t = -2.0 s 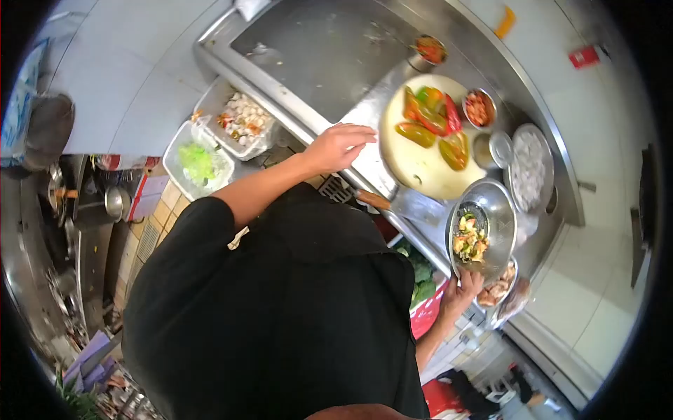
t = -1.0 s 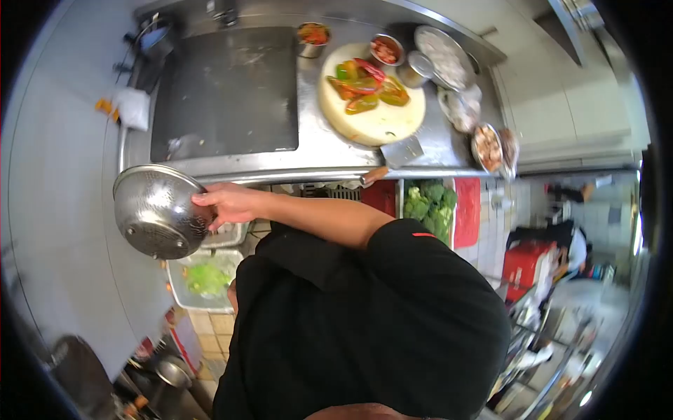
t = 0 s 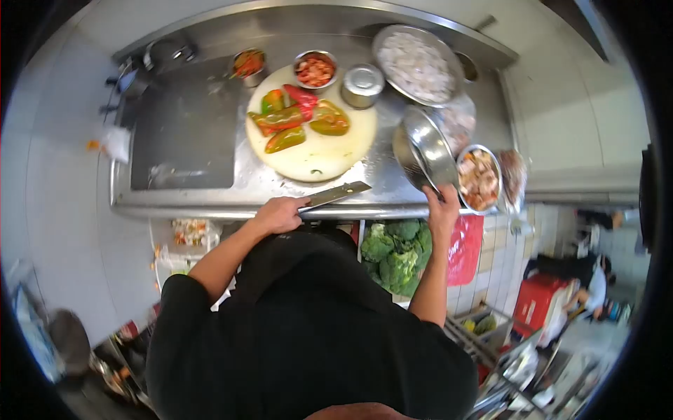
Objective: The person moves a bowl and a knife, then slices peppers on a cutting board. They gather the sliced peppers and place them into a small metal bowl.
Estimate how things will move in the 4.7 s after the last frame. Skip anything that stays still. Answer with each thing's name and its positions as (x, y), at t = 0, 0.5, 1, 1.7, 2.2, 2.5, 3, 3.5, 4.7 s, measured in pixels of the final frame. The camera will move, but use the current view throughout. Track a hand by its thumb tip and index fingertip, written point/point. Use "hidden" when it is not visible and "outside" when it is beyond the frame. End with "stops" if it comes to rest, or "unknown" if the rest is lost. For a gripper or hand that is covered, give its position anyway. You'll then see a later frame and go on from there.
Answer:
steel colander bowl: (425, 151) (360, 136) (185, 167) (198, 107) stops
cleaver with wooden handle: (331, 195) (194, 196) (123, 169) (380, 141) (423, 238) (424, 235) (424, 247) (433, 226) (368, 182)
small empty steel cup: (362, 86) (362, 86) (362, 86) (362, 86) (362, 86) (362, 86) (408, 148) (411, 184) (411, 184)
yellow-green pepper half: (285, 140) (285, 140) (285, 140) (285, 140) (285, 140) (285, 140) (285, 140) (285, 140) (304, 160)
left hand: (295, 219)/(308, 200) (182, 238)/(183, 220) (139, 201)/(133, 189) (316, 186)/(320, 156) (378, 183)/(364, 143) (385, 122)/(390, 107) (415, 136)/(399, 136) (353, 154)/(348, 140) (300, 169)/(306, 153)
right hand: (426, 189)/(433, 191) (376, 191)/(385, 188) (199, 189)/(203, 177) (361, 170)/(359, 163) (412, 261)/(409, 257) (414, 257)/(411, 254) (414, 265)/(412, 264) (415, 250)/(416, 251) (370, 207)/(376, 213)

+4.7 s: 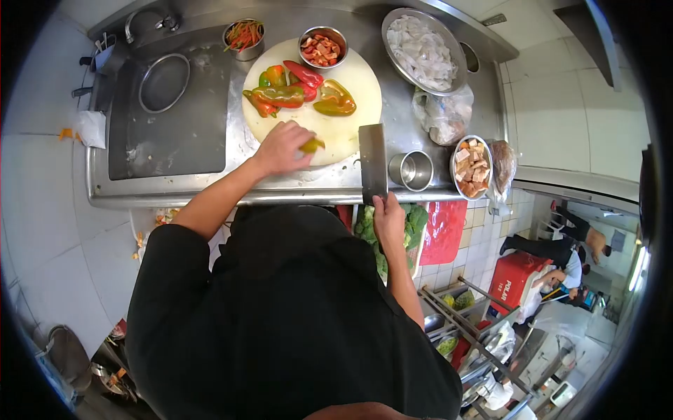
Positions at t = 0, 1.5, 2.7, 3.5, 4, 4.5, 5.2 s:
cleaver with wooden handle: (372, 168) (367, 178) (361, 167) (346, 151) (336, 145) (331, 141) (325, 138)
yellow-green pepper half: (309, 145) (351, 96) stops
long green pepper half: (279, 94) (290, 75) (298, 76) (319, 139) (321, 148) stops
left hand: (304, 154)/(311, 137) (287, 100)/(278, 67) (293, 91)/(294, 67) (314, 161)/(318, 151) (314, 151)/(320, 140) (314, 150)/(320, 139) (313, 151)/(314, 143)
right hand: (377, 195)/(381, 201) (369, 206)/(369, 211) (368, 198)/(374, 192) (360, 183)/(365, 186) (351, 179)/(357, 184) (345, 175)/(351, 179) (338, 171)/(346, 176)

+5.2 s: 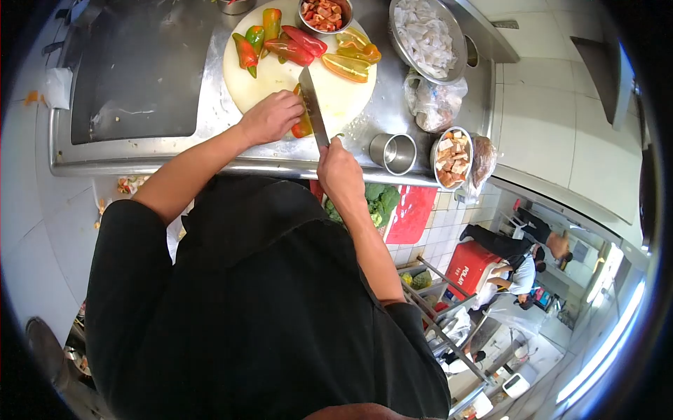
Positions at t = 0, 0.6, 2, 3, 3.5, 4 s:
cleaver with wooden handle: (313, 109) (306, 105) (302, 109) (306, 132) (307, 121) (329, 115)
yellow-green pepper half: (345, 68) (345, 68) (345, 68) (345, 68) (361, 62) (295, 119)
long green pepper half: (302, 120) (301, 121) (300, 119) (329, 100) stops
left hand: (297, 121)/(300, 113) (295, 122)/(300, 113) (291, 123)/(294, 112) (315, 107)/(314, 101) (358, 70)/(358, 61) (307, 101)/(310, 94)
right hand: (324, 147)/(331, 153) (315, 145)/(322, 148) (311, 148)/(318, 151) (312, 150)/(320, 153) (322, 150)/(329, 151) (337, 148)/(342, 149)

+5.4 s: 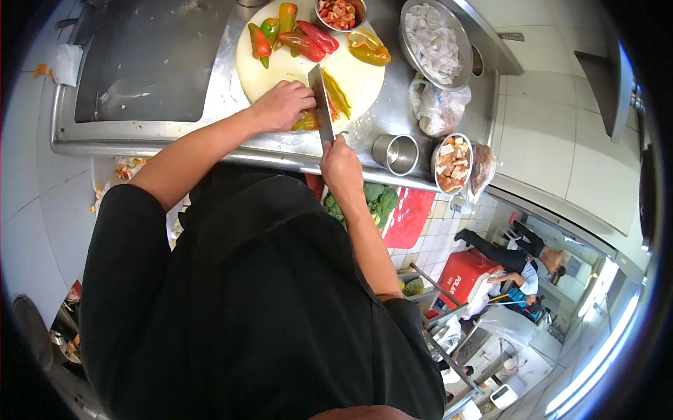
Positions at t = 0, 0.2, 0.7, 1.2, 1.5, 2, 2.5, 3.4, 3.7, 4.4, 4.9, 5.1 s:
cleaver with wooden handle: (321, 106) (323, 109) (318, 103) (327, 97) (326, 102) (321, 101) (322, 104) (314, 105) (312, 106) (310, 103) (306, 108) (314, 99)
yellow-green pepper half: (307, 119) (307, 119) (305, 120) (312, 117) (308, 113) (306, 115) (307, 115) (303, 116) (304, 115) (305, 117) (314, 105) (326, 102)
left hand: (300, 118)/(312, 106) (300, 118)/(312, 105) (300, 119)/(308, 106) (308, 112)/(312, 102) (303, 110)/(312, 100) (303, 108)/(313, 99) (303, 106)/(310, 97) (300, 110)/(303, 102) (299, 111)/(302, 104) (296, 119)/(301, 113) (296, 118)/(299, 115) (302, 115)/(304, 112)
right hand: (329, 144)/(335, 150) (331, 144)/(337, 150) (326, 141)/(332, 147) (337, 132)/(344, 135) (335, 142)/(337, 140) (337, 136)/(333, 146) (342, 137)/(336, 146) (329, 138)/(326, 149) (328, 140)/(326, 150) (329, 137)/(327, 149) (320, 146)/(321, 156) (334, 135)/(334, 144)

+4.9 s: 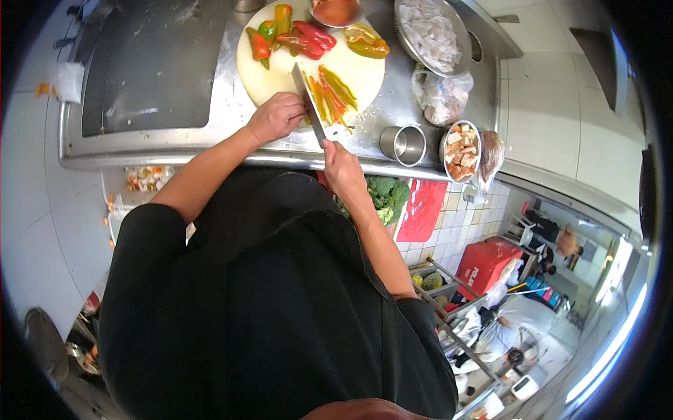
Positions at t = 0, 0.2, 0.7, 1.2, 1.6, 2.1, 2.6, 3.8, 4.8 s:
cleaver with wooden handle: (309, 105) (317, 95) (317, 125) (399, 153) (377, 159) (321, 122) (339, 108) (337, 114) (327, 106)
yellow-green pepper half: (319, 103) (329, 99) (329, 99) (313, 92) (338, 93) stops
red pepper half with green patch: (301, 45) (301, 45) (301, 45) (301, 45) (301, 45) (301, 41) (311, 105) stops
left hand: (301, 116)/(303, 112) (307, 112)/(309, 109) (330, 103)/(322, 98) (348, 137)/(353, 133) (349, 72)/(347, 66) (296, 45)/(301, 28) (302, 96)/(308, 83) (305, 111)/(318, 99) (306, 110)/(312, 99)
right hand: (326, 140)/(328, 151) (339, 128)/(341, 139) (327, 159)/(342, 144) (393, 192)/(390, 190) (377, 200)/(375, 196) (343, 161)/(343, 163) (352, 147)/(349, 159) (360, 150)/(352, 163) (345, 136)/(343, 146)

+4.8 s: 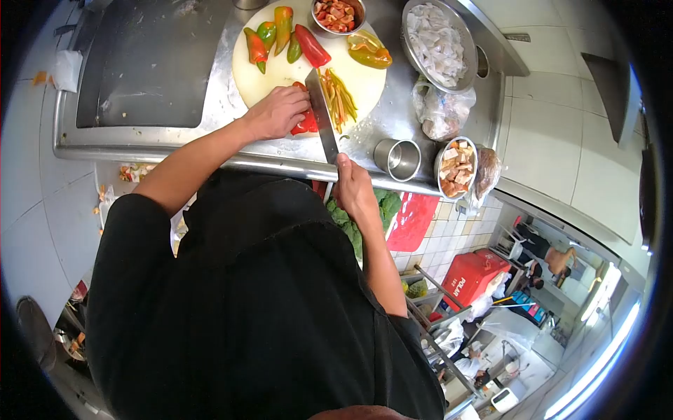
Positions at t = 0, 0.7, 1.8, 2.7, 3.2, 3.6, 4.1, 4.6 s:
cleaver with wooden handle: (322, 117) (313, 105) (316, 106) (309, 106) (310, 105) (309, 112) (303, 109) (302, 112)
left hand: (300, 119)/(307, 108) (294, 119)/(303, 107) (294, 117)/(299, 107) (296, 116)/(299, 106) (292, 124)/(296, 116) (294, 120)/(298, 111) (293, 119)/(297, 112) (293, 123)/(296, 116)
right hand: (337, 150)/(334, 158) (329, 144)/(324, 153) (333, 140)/(327, 153) (327, 142)/(322, 152) (329, 141)/(321, 153) (329, 150)/(323, 163) (320, 146)/(316, 156) (318, 147)/(314, 157)

